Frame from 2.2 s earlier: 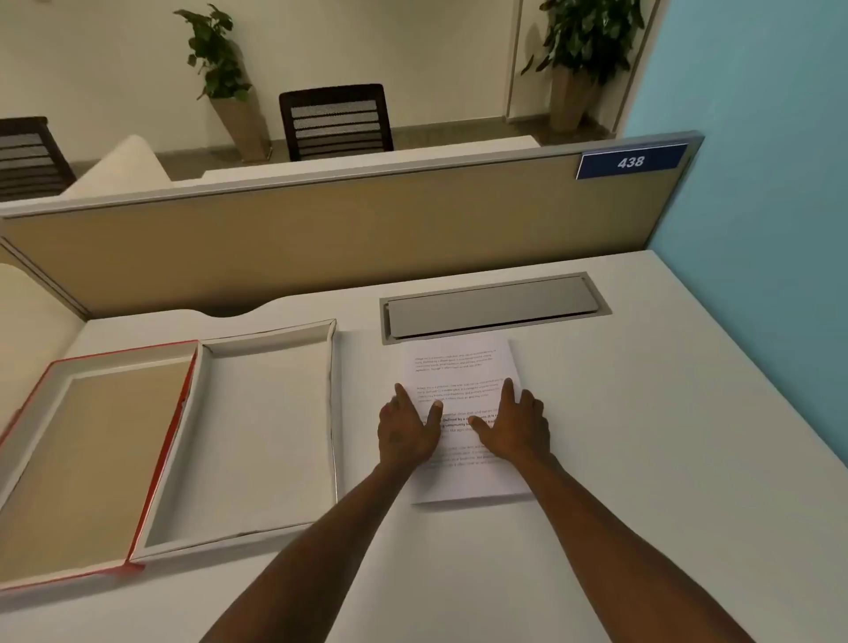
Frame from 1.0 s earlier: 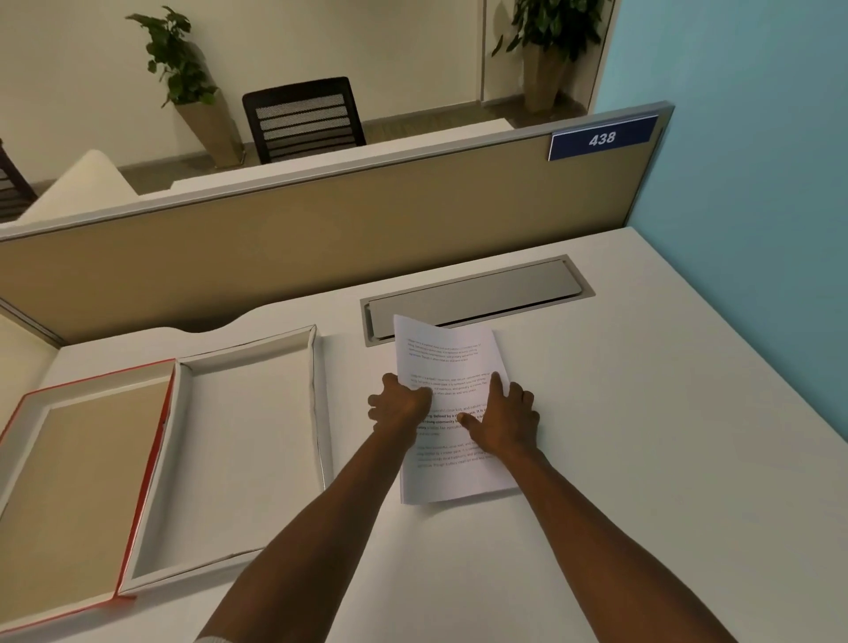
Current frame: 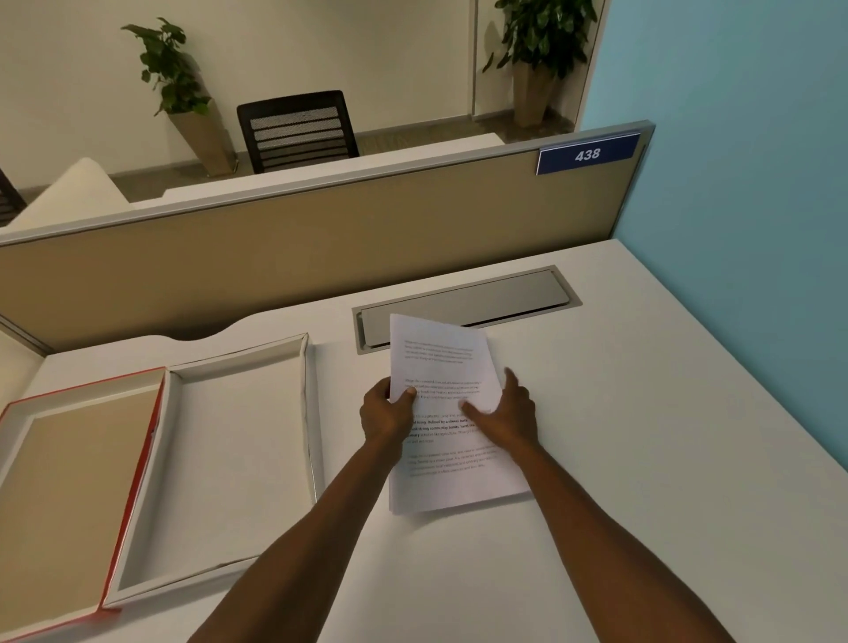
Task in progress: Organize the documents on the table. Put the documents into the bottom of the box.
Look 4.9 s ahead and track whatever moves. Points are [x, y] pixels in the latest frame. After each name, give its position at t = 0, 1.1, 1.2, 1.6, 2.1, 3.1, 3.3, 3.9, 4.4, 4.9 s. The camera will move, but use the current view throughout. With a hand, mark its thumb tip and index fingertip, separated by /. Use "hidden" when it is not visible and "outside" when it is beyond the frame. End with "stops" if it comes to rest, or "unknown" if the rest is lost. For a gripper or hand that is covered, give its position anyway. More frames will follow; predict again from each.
stack of printed papers: [449, 415] [433, 396] [433, 395] [433, 399] [438, 407] [246, 445] [230, 445] [216, 444] [225, 444] [228, 444]
left hand: [414, 385]/[406, 382] [399, 403]/[364, 369] [401, 405]/[370, 372] [397, 413]/[371, 384] [388, 421]/[378, 394] [181, 458]/[183, 432] [171, 465]/[180, 438] [169, 455]/[176, 430] [197, 464]/[165, 424] [207, 473]/[177, 432]
right hand: [460, 401]/[508, 373] [474, 389]/[492, 362] [467, 390]/[486, 368] [466, 405]/[493, 372] [479, 425]/[488, 403] [292, 428]/[300, 412] [274, 423]/[287, 413] [259, 426]/[283, 418] [266, 432]/[287, 419] [268, 453]/[292, 416]

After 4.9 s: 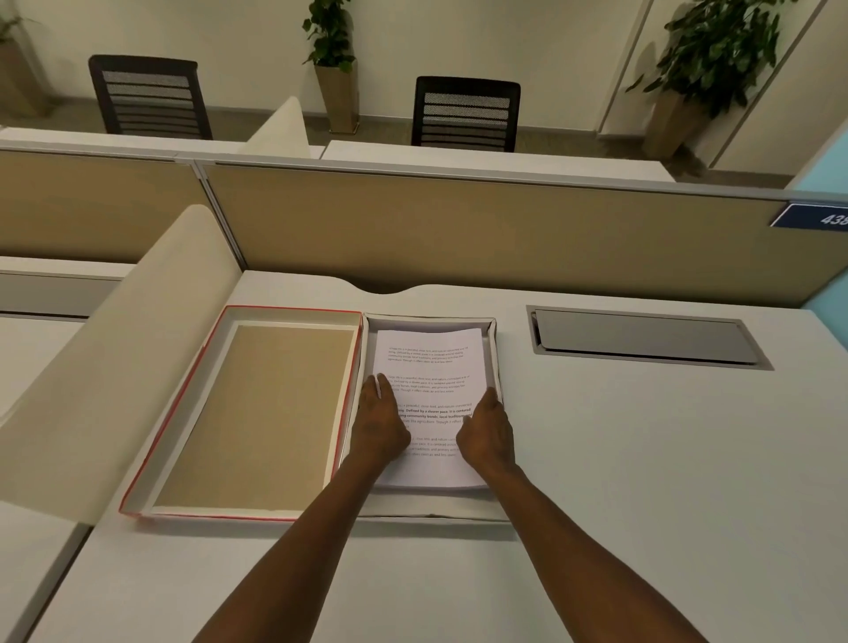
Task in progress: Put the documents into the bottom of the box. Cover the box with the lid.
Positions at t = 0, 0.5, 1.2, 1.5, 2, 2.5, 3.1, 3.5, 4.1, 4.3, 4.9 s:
stack of printed papers: [429, 403] [428, 404] [426, 409] [419, 421] stops
orange-edged box lid: [257, 408] [257, 408] [257, 408] [257, 408] [257, 408] [257, 408] [279, 412] [268, 402] [269, 388] [292, 377] [328, 373]
left hand: [403, 423]/[381, 377] [413, 417]/[401, 391] [420, 432]/[398, 402] [419, 431]/[401, 402] [426, 435]/[410, 404] [293, 438]/[277, 418] [195, 446]/[161, 440] [154, 453]/[151, 412] [212, 422]/[174, 366] [265, 421]/[210, 360] [261, 405]/[294, 423]
right hand: [462, 423]/[485, 394] [441, 436]/[456, 408] [443, 445]/[456, 416] [438, 446]/[454, 415] [439, 445]/[452, 415] [344, 488]/[349, 444] [329, 505]/[337, 462] [330, 503]/[339, 457] [259, 359]/[266, 363] [260, 331]/[259, 345] [344, 326]/[334, 321]

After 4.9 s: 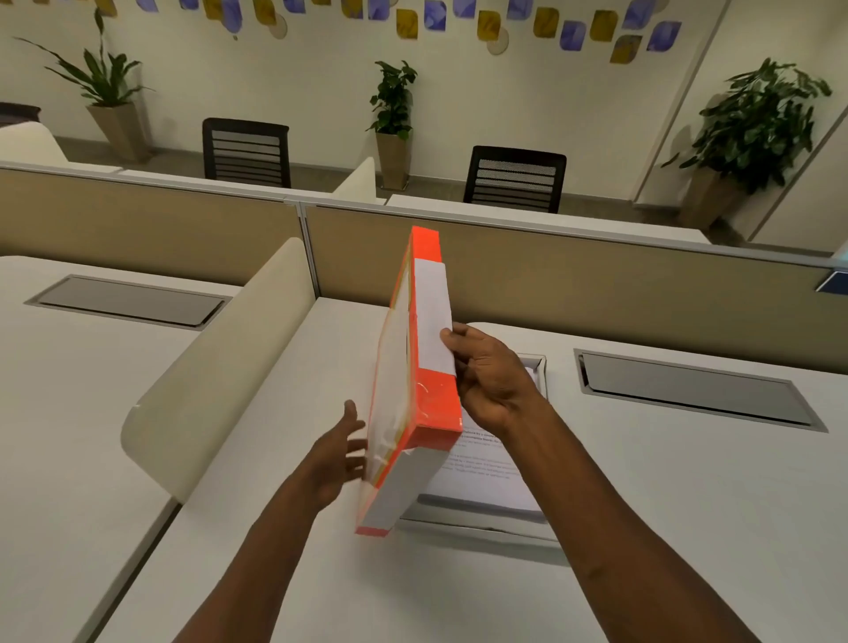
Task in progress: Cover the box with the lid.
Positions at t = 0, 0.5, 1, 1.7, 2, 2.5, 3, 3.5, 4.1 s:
orange-edged box lid: [408, 381] [462, 389] [492, 419] [492, 425] [492, 426] [485, 430] [487, 432] [482, 425] [485, 422]
left hand: [353, 401]/[371, 424] [382, 422]/[389, 408] [419, 424]/[406, 408] [443, 427]/[418, 403] [439, 428]/[418, 406] [413, 439]/[410, 424] [413, 452]/[412, 439] [450, 397]/[430, 367] [433, 427]/[415, 400]
right hand: [443, 334]/[431, 331] [561, 372]/[556, 364] [579, 443]/[568, 436] [575, 467]/[570, 456] [574, 466]/[568, 455] [564, 465]/[561, 456] [562, 475]/[572, 458] [512, 477]/[538, 439] [528, 483]/[564, 454]

